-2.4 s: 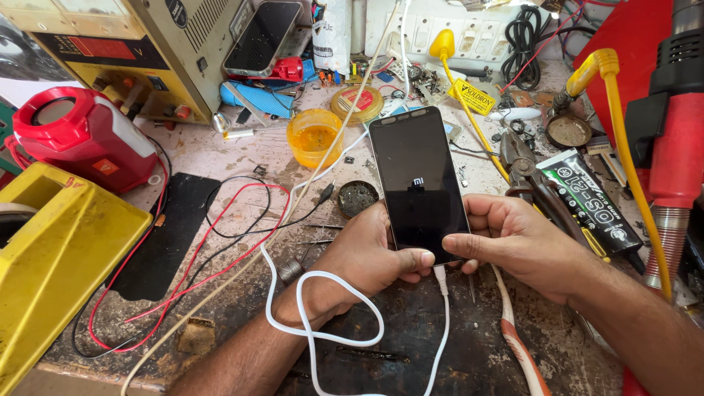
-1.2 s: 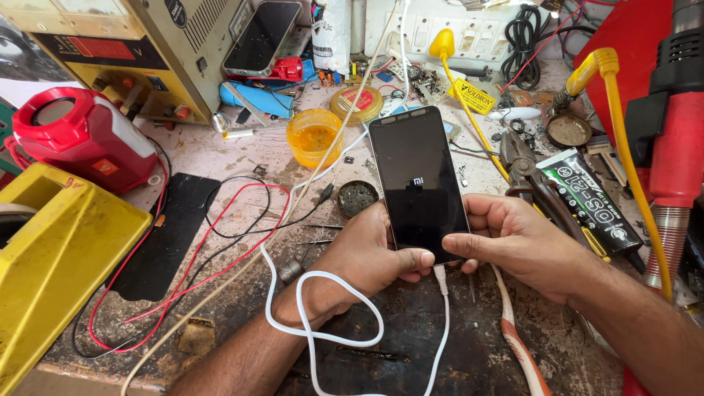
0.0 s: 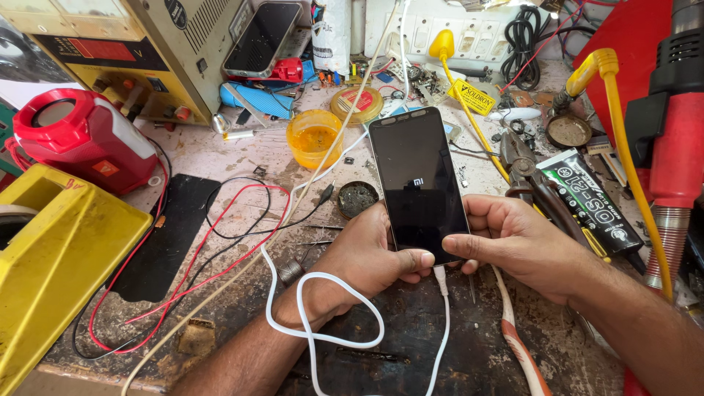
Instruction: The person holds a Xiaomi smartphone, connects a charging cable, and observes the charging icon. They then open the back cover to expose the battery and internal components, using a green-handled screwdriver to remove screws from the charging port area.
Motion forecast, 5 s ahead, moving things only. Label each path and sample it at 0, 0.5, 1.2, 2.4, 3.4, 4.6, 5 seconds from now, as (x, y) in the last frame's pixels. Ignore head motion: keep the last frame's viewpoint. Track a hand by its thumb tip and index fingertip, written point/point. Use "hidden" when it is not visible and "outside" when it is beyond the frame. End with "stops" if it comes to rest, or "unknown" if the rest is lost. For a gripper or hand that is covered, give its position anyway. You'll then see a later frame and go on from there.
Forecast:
left hand: (430, 257)/(429, 226) (432, 257)/(431, 230) (432, 257)/(431, 227) (431, 257)/(429, 226) (433, 257)/(432, 229) (430, 259)/(427, 217) (429, 256)/(424, 212)
right hand: (447, 244)/(429, 225) (447, 244)/(429, 226) (448, 244)/(430, 226) (448, 243)/(429, 225) (447, 244)/(428, 225) (451, 235)/(428, 220) (459, 233)/(430, 218)

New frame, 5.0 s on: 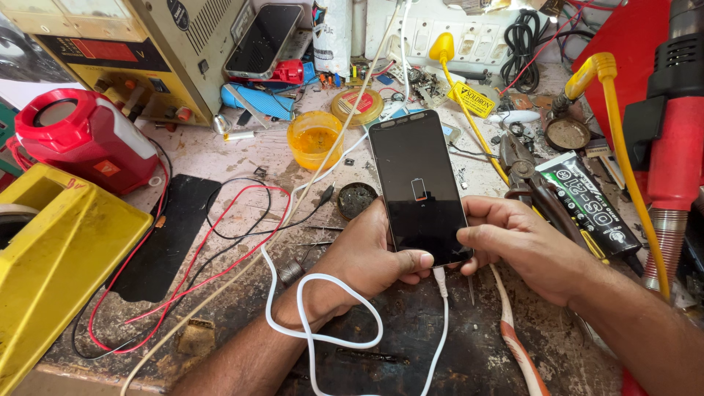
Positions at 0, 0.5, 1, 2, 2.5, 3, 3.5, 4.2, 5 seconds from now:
Xiaomi smartphone: (419, 189) (419, 186) (428, 176) (389, 188) (390, 185) (393, 186) (444, 220) (446, 224) (447, 226)
white charging cable: (309, 335) (300, 330) (299, 331) (301, 335) (303, 334) (301, 340) (301, 352) stops
left hand: (430, 258)/(425, 214) (429, 254)/(429, 218) (422, 216)/(419, 187) (393, 224)/(402, 166) (420, 236)/(415, 176) (429, 248)/(410, 168) (449, 298)/(438, 182) (451, 297)/(443, 176) (445, 300)/(441, 182)
right hand: (460, 235)/(430, 220) (449, 245)/(433, 224) (459, 240)/(470, 204) (449, 248)/(446, 208) (451, 248)/(449, 199) (448, 266)/(450, 183) (511, 182)/(488, 181) (496, 199)/(483, 193) (500, 202)/(487, 195)

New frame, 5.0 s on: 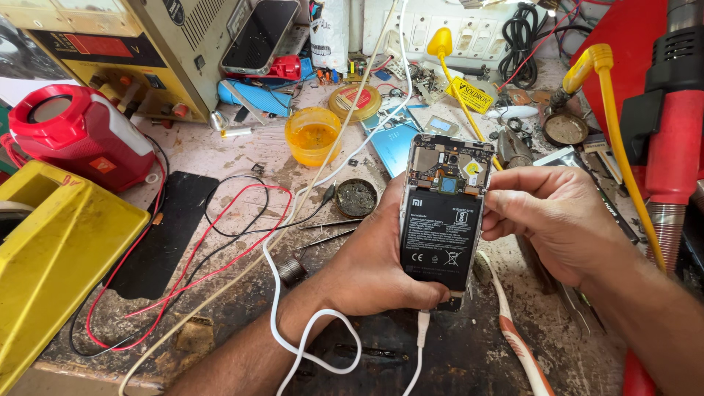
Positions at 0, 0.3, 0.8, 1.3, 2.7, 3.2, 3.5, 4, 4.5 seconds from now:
Xiaomi smartphone: (443, 220) (438, 216) (434, 215) (425, 210) (429, 213) (402, 191) (390, 186) stops
left hand: (442, 293)/(437, 176) (447, 291)/(436, 175) (444, 286)/(421, 170) (440, 280)/(421, 171) (444, 281)/(430, 174) (427, 260)/(391, 158) (421, 247)/(383, 147) (419, 245)/(383, 148) (416, 245)/(381, 141)
right hand: (496, 196)/(483, 189) (490, 197)/(480, 188) (478, 209)/(469, 206) (476, 206)/(463, 204) (477, 201)/(470, 212) (456, 232)/(451, 244) (453, 244)/(447, 246) (460, 225)/(446, 234) (456, 249)/(444, 239)

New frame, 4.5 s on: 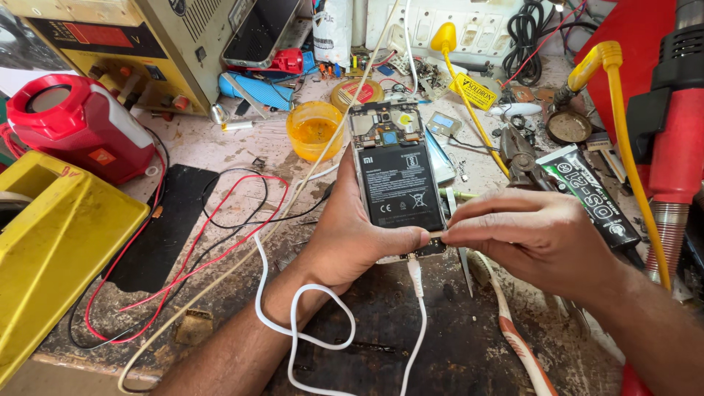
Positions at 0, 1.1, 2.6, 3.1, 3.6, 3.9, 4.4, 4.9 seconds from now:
left hand: (422, 239)/(388, 134) (423, 233)/(379, 134) (432, 251)/(387, 134) (429, 251)/(389, 135) (426, 250)/(385, 134) (425, 238)/(385, 136) (426, 243)/(364, 130) (425, 243)/(376, 129)
right hand: (462, 245)/(450, 234) (459, 232)/(456, 213) (460, 224)/(449, 223) (462, 225)/(453, 227) (461, 229)/(448, 226) (464, 227)/(453, 187) (458, 246)/(453, 232) (459, 254)/(456, 238)

